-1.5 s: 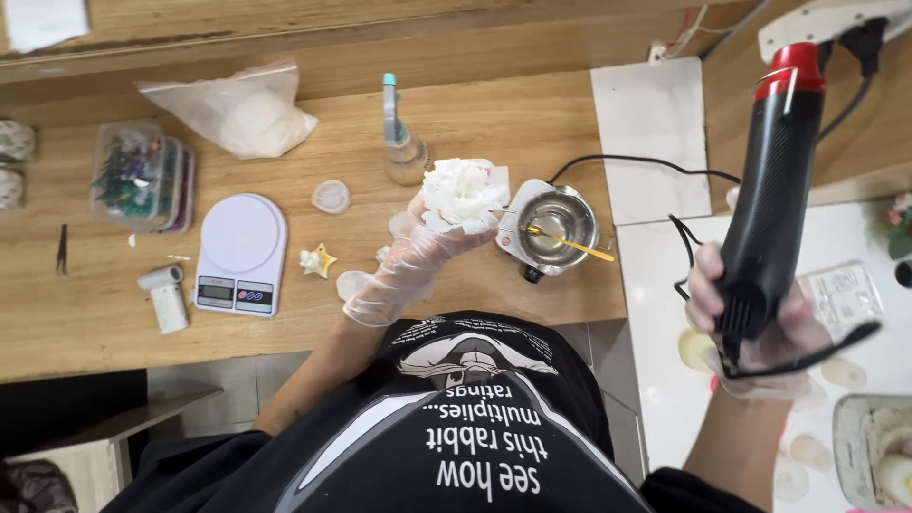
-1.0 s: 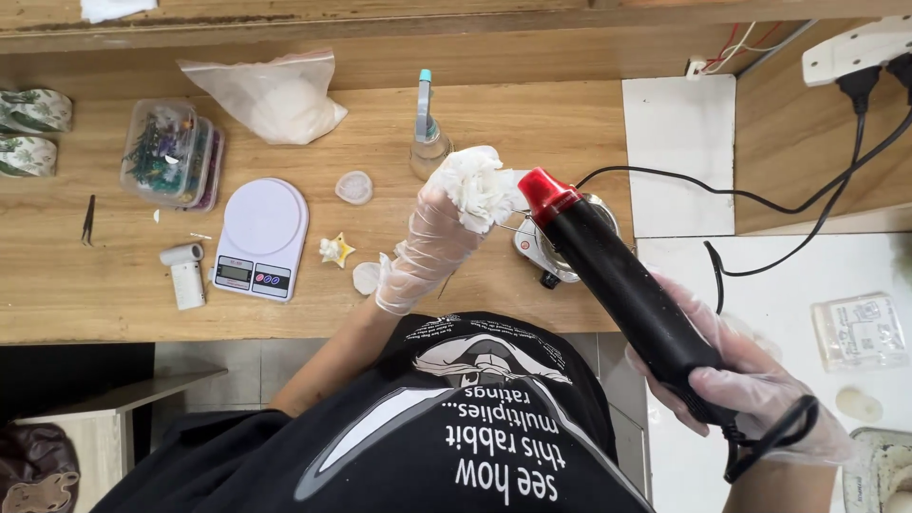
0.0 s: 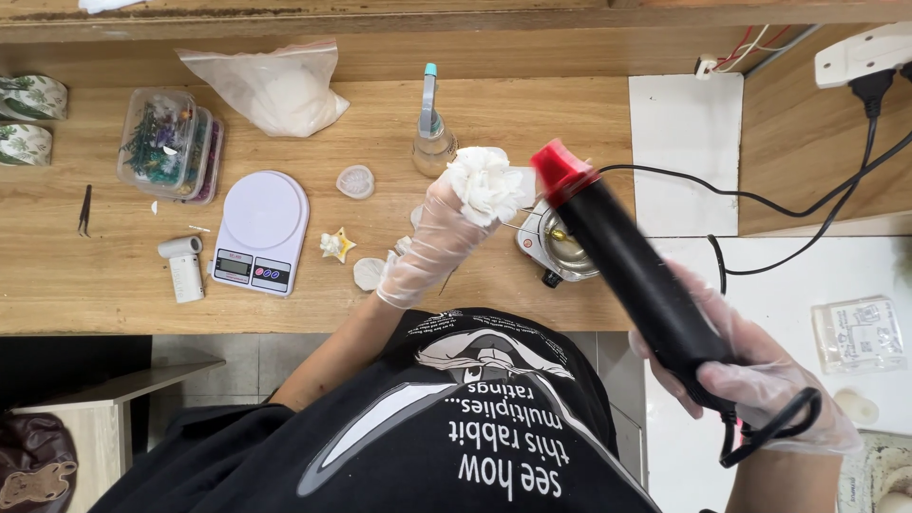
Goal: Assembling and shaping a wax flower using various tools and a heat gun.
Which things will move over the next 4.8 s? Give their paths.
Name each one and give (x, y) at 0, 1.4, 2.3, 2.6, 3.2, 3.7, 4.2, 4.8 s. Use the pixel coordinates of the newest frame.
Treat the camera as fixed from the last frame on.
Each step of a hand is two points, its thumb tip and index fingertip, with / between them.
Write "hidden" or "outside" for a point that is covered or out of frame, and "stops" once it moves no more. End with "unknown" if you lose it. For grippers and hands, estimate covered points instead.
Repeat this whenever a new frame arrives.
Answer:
white wax flower: (484, 185) (489, 233) (492, 227) (473, 219) (476, 222) (477, 222) (456, 224) (429, 255)
black and red heat gun: (634, 271) (624, 321) (657, 292) (715, 246) (684, 215) (696, 222) stops
left hand: (514, 207)/(504, 166) (491, 277)/(513, 241) (500, 264)/(519, 232) (487, 256)/(501, 221) (501, 259)/(501, 219) (505, 251)/(498, 206) (489, 256)/(485, 214) (411, 182)/(468, 217)
right hand: (707, 369)/(647, 268) (725, 390)/(652, 308) (736, 376)/(672, 296) (727, 293)/(733, 232) (658, 249)/(683, 218) (499, 205)/(505, 195) (477, 202)/(483, 203) (415, 247)/(404, 219)

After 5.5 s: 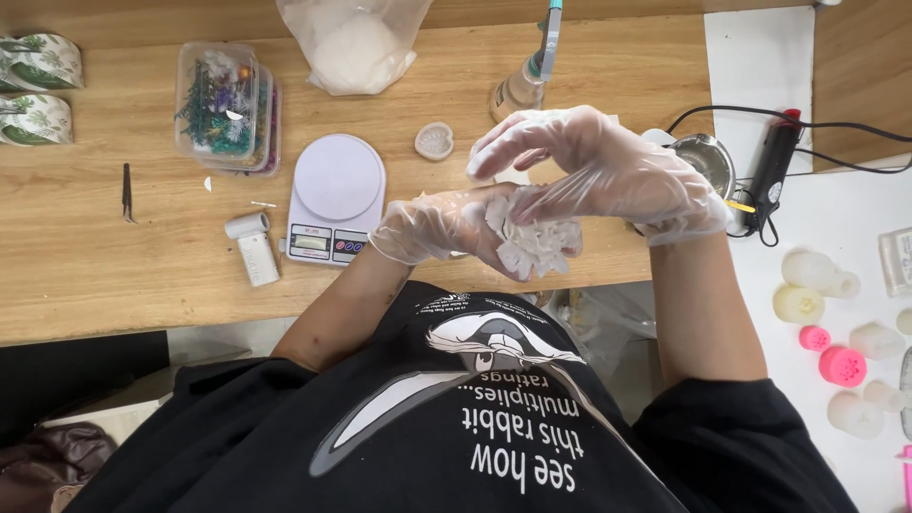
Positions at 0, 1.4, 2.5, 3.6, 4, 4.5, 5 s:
white wax flower: (533, 232) (550, 168) (546, 154) (490, 151) (373, 170) (341, 155) (342, 156)
left hand: (527, 280)/(570, 229) (579, 205)/(584, 157) (580, 196)/(576, 137) (524, 166)/(506, 116) (399, 190)/(373, 146) (345, 179)/(338, 136) (330, 170)/(335, 136)
right hand: (518, 231)/(485, 172) (584, 138)/(572, 114) (660, 108)/(638, 111) (613, 144)/(580, 149) (531, 179)/(511, 188) (519, 203)/(503, 206) (501, 207)/(487, 212)

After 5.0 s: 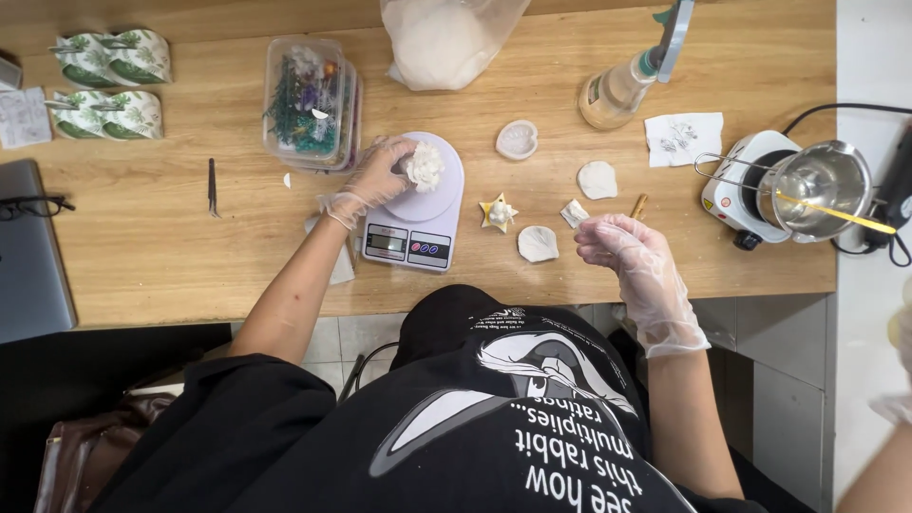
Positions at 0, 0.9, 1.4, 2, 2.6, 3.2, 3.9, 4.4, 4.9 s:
white wax flower: (422, 167) (419, 167) (411, 147) (307, 145) (324, 121) (322, 121) (324, 130) stops
white silicone petal mold: (537, 244) (537, 244) (537, 244) (537, 244) (537, 244) (537, 244) (537, 244) (537, 244) (523, 262)
long gold spoon: (836, 214) (836, 214) (836, 214) (836, 214) (836, 214) (836, 214) (836, 214) (836, 214) (771, 225)
left hand: (411, 181)/(417, 148) (413, 183)/(420, 153) (410, 168)/(411, 129) (317, 165)/(294, 125) (315, 137)/(318, 100) (317, 140)/(310, 93) (276, 173)/(248, 144) (521, 271)/(519, 237) (533, 268)/(518, 263)
right hand: (603, 226)/(584, 229) (598, 224)/(582, 228) (589, 225)/(572, 228) (559, 231)/(546, 234) (543, 232)/(531, 235) (544, 233)/(532, 237) (646, 238)/(632, 238) (751, 285)/(733, 289) (820, 236)/(819, 231)

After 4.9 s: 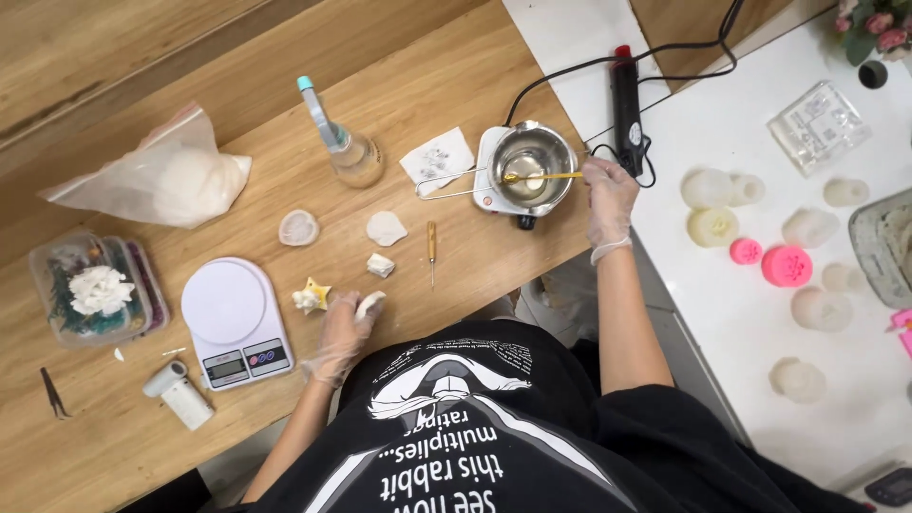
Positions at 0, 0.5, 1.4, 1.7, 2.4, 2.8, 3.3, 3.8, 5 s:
white silicone petal mold: (369, 304) (420, 227) (519, 174) (512, 167) (489, 171) (509, 165) (491, 173) (502, 171) (497, 165)
long gold spoon: (543, 177) (542, 171) (564, 174) (600, 168) (574, 163) (576, 150) (550, 169) (562, 163) (563, 171)
left hand: (377, 306)/(365, 307) (411, 218)/(419, 213) (498, 155)/(519, 165) (495, 144)/(515, 157) (466, 141)/(494, 152) (488, 138)/(510, 150) (464, 141)/(496, 160) (479, 149)/(503, 162) (478, 146)/(497, 154)
right hand: (587, 165)/(589, 160) (564, 163)/(556, 162) (613, 175)/(600, 171) (627, 170)/(617, 165) (612, 166)/(602, 165) (615, 162)/(604, 158) (573, 162)/(564, 163) (613, 166)/(601, 165) (599, 175)/(588, 171)

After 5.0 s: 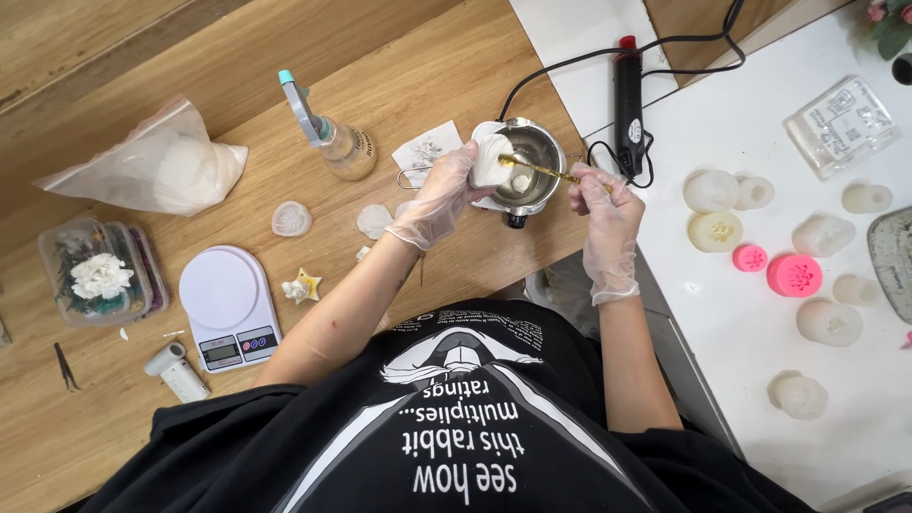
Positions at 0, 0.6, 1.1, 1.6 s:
white silicone petal mold: (492, 161) (510, 150) (512, 143) (497, 150)
long gold spoon: (549, 171) (562, 163) (560, 169) (582, 163)
left hand: (472, 141)/(493, 150) (483, 138)/(504, 135) (488, 134)/(507, 131) (479, 139)/(493, 143)
right hand: (590, 175)/(578, 171) (600, 169)/(591, 166) (603, 169)/(593, 168) (616, 161)/(604, 159)

